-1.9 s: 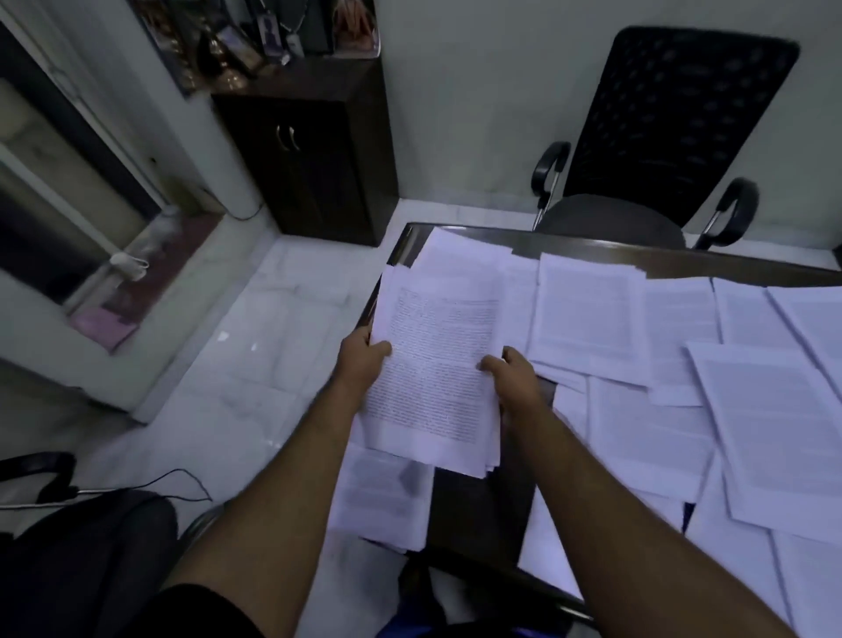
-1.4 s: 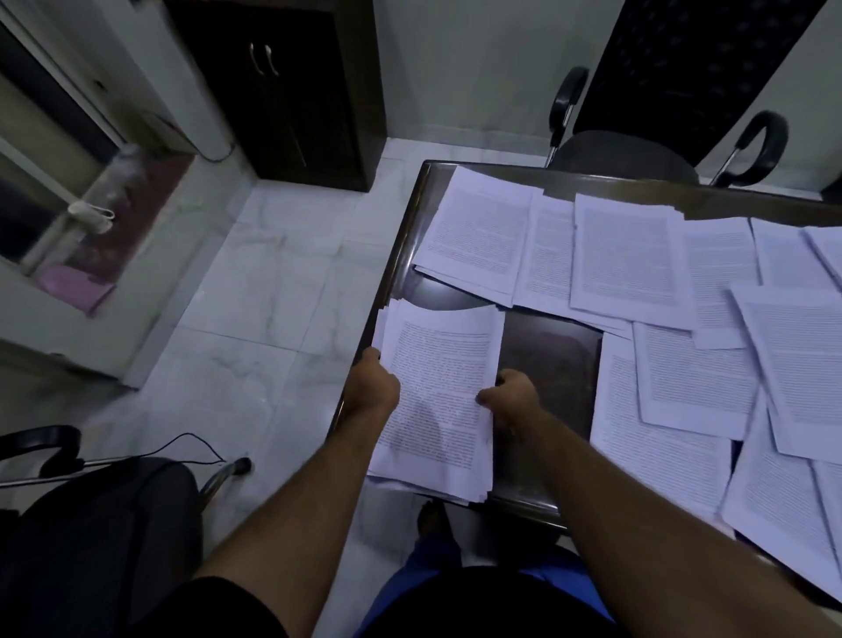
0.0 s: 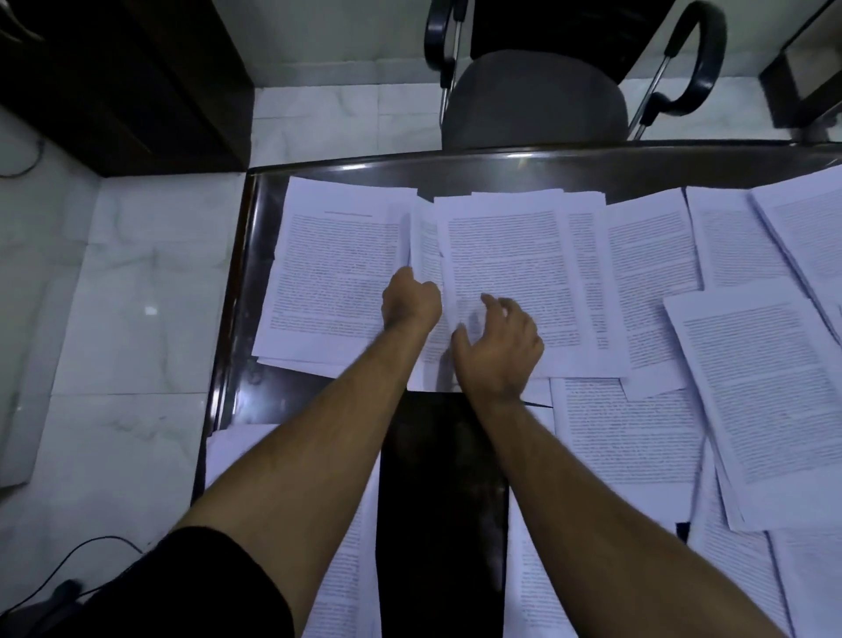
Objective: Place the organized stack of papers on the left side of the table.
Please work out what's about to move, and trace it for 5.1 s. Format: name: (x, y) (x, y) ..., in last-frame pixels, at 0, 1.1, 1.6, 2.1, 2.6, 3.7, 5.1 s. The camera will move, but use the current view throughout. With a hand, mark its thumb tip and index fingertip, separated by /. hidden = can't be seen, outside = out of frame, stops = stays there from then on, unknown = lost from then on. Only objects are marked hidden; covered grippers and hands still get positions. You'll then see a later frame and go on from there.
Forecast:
bundle of printed sheets: (513, 283) (484, 281) (416, 300) (381, 346) (374, 366) (382, 376) (306, 554)
left hand: (423, 283)/(417, 275) (481, 286)/(475, 270) (389, 309)/(384, 288) (292, 429)/(314, 401) (239, 473)/(256, 437) (330, 493)/(319, 441) (241, 561)/(210, 537)
right hand: (461, 328)/(488, 299) (542, 289)/(589, 266) (476, 334)/(471, 314) (409, 426)/(415, 390) (381, 499)/(382, 441) (454, 465)/(451, 427) (345, 544)/(367, 530)

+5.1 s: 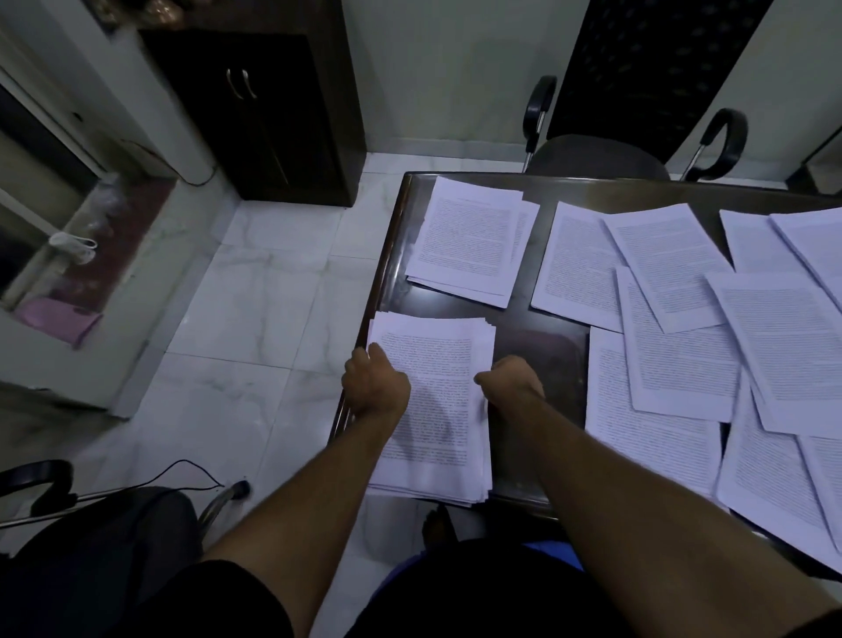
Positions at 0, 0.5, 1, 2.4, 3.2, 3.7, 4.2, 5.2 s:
bundle of printed sheets with heading: (470, 241) (470, 241) (478, 234) (570, 262) (618, 296) (578, 279) (539, 238) (519, 206)
printed paper sheet: (579, 266) (579, 266) (579, 266) hidden (586, 234) (556, 182) (541, 223) (518, 206)
left hand: (398, 385)/(380, 366) (460, 299)/(451, 294) (451, 235)/(434, 223) (550, 242)/(552, 242) (578, 253)/(567, 254) (536, 172)/(525, 175) (505, 179)/(500, 186) (438, 282)/(466, 269)
right hand: (475, 378)/(486, 380) (482, 304)/(485, 310) (505, 250)/(519, 251) (596, 266)/(597, 265) (668, 293)/(669, 296) (620, 275)/(622, 277) (586, 263)/(576, 268) (544, 278)/(543, 264)

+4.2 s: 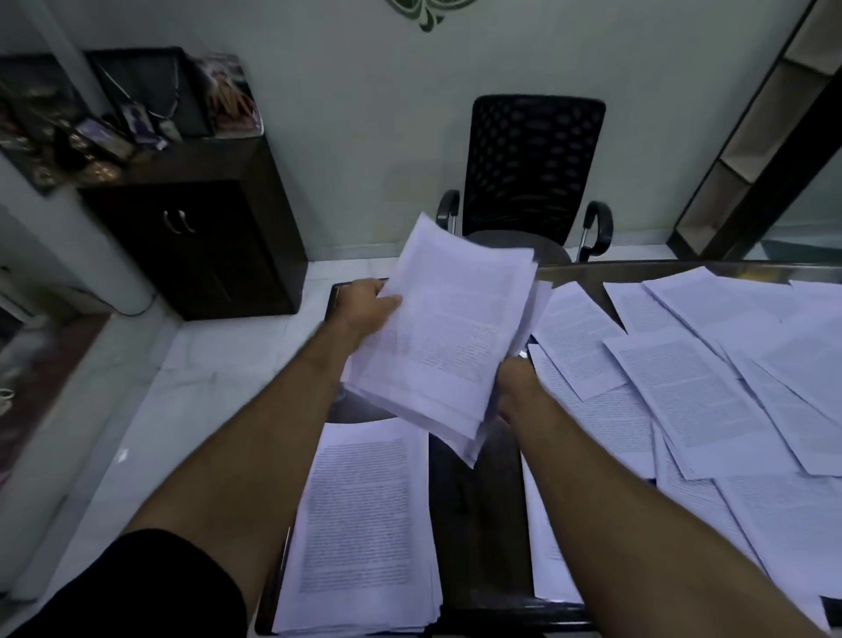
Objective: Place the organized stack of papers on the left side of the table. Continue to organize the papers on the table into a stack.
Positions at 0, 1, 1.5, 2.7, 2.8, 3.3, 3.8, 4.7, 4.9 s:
bundle of printed sheets with heading: (445, 335) (420, 315) (374, 430) (348, 507) stops
printed paper sheet: (445, 322) (419, 314) (374, 430) (348, 507) stops
loose bundle of printed sheets: (695, 399) (695, 399) (695, 399) (695, 399) (695, 399) (695, 399) (699, 386) (709, 417) (706, 418)
left hand: (400, 295)/(398, 300) (347, 397)/(378, 377) (324, 445)/(325, 443) (470, 465)/(468, 457) (520, 462)/(518, 453) (698, 404)/(655, 405) (698, 396)/(663, 393) (686, 434)/(693, 428) (715, 434)/(691, 429)
right hand: (487, 353)/(482, 357) (443, 377)/(444, 363) (410, 466)/(405, 453) (503, 470)/(501, 476) (553, 468)/(551, 472) (743, 425)/(741, 420) (749, 406)/(770, 399) (777, 438)/(793, 426) (768, 435)/(782, 419)

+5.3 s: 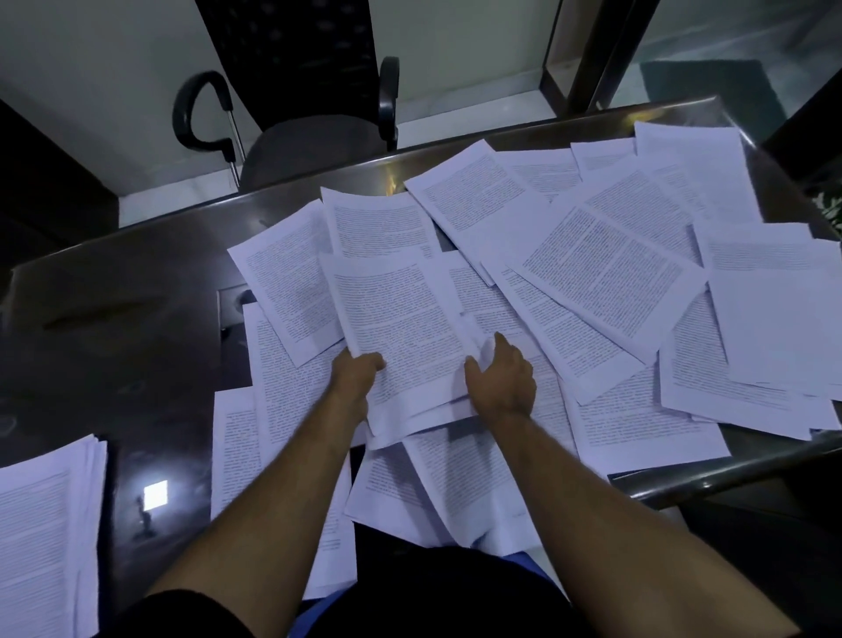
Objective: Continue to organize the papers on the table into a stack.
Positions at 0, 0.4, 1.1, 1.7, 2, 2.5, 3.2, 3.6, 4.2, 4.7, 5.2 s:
loose bundle of printed sheets: (399, 339) (389, 339) (378, 368) (387, 395) (361, 387) (260, 434) (177, 449) (177, 396) (155, 360) (54, 279) (48, 341)
thin bundle of printed sheets: hidden hidden hidden hidden hidden (294, 294) (314, 305) (377, 317) (380, 325) stops
printed paper sheet: (289, 280) (289, 280) (289, 280) (289, 280) (276, 258) (281, 244) (298, 257) stops
left hand: (385, 365)/(382, 352) (355, 343)/(352, 340) (337, 380)/(334, 367) (350, 406)/(351, 392) (316, 396)/(322, 378) (187, 451)/(205, 440) (87, 472)/(109, 462) (100, 432)/(122, 419) (51, 424)/(69, 444) outside/(51, 369) outside
right hand: (468, 358)/(498, 337) (462, 355)/(459, 364) (468, 349)/(468, 348) (438, 338)/(439, 352) (396, 355)/(398, 348) (295, 403)/(298, 393) (259, 368)/(267, 370) (309, 346)/(297, 363) (144, 371)/(162, 352) (46, 393)/(88, 351) (36, 434)/(68, 389)

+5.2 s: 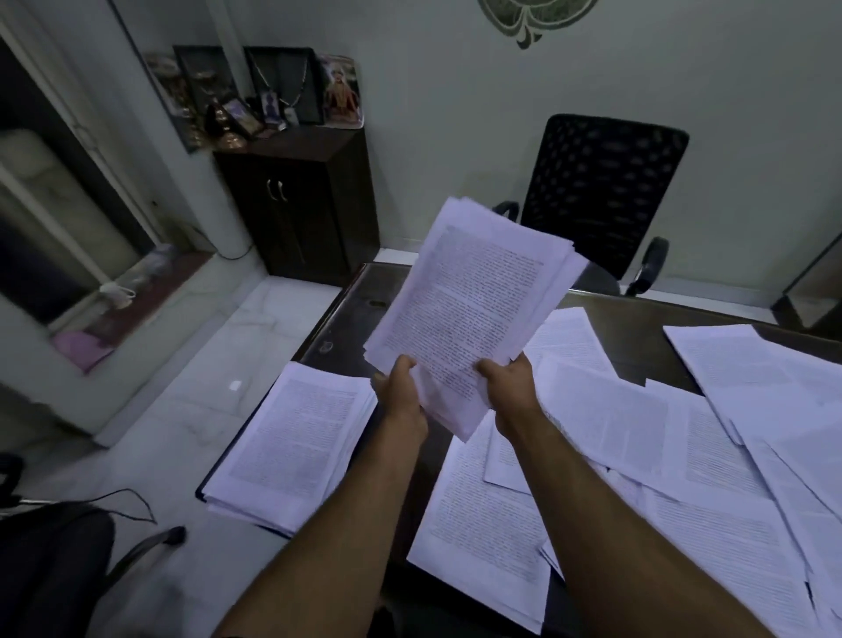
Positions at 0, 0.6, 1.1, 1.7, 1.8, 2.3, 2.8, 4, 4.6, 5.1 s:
loose bundle of printed sheets: (467, 309) (356, 384) (308, 445) (296, 428) stops
thin bundle of printed sheets: (609, 424) (609, 424) (609, 424) (609, 424) (609, 424) (609, 424) (595, 415) (597, 433) (548, 457) (544, 450)
printed paper sheet: (572, 339) (572, 339) (572, 339) (572, 339) (572, 339) (572, 339) (572, 339) (572, 339) (572, 339) (566, 356)
left hand: (417, 356)/(397, 360) (303, 377)/(307, 378) (259, 435)/(256, 422) (377, 434)/(383, 432) (414, 432)/(420, 427) (583, 437)/(576, 415) (631, 456)/(608, 434) (586, 388)/(580, 389) (521, 421)/(503, 415) (531, 419)/(524, 416)
right hand: (466, 353)/(481, 339) (373, 411)/(378, 399) (327, 466)/(340, 452) (406, 437)/(413, 441) (433, 438)/(436, 444) (601, 459)/(601, 462) (653, 451)/(661, 448) (649, 432)/(687, 450) (603, 455)/(612, 448) (593, 452)/(606, 441)

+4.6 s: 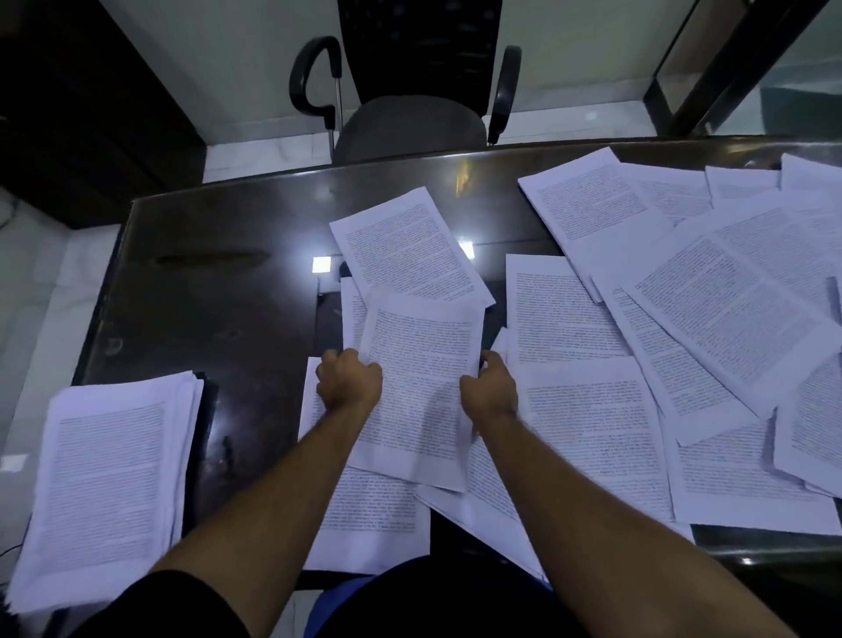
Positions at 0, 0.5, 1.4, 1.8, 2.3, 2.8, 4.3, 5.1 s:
thin bundle of printed sheets: (414, 388) (408, 382) (325, 402) (321, 380) (263, 399) (227, 432) (118, 477) (118, 477)
left hand: (371, 365)/(353, 362) (381, 359)/(375, 355) (281, 360)/(293, 364) (280, 364)/(281, 361) (194, 399)/(200, 396) (139, 420)/(143, 425) (200, 476)/(208, 475) (515, 420)/(481, 393)
right hand: (462, 374)/(473, 359) (453, 373)/(468, 351) (426, 313)/(400, 320) (361, 369)/(356, 366) (284, 393)/(288, 369) (241, 445)/(240, 411) (224, 471)/(232, 458) (532, 444)/(567, 423)

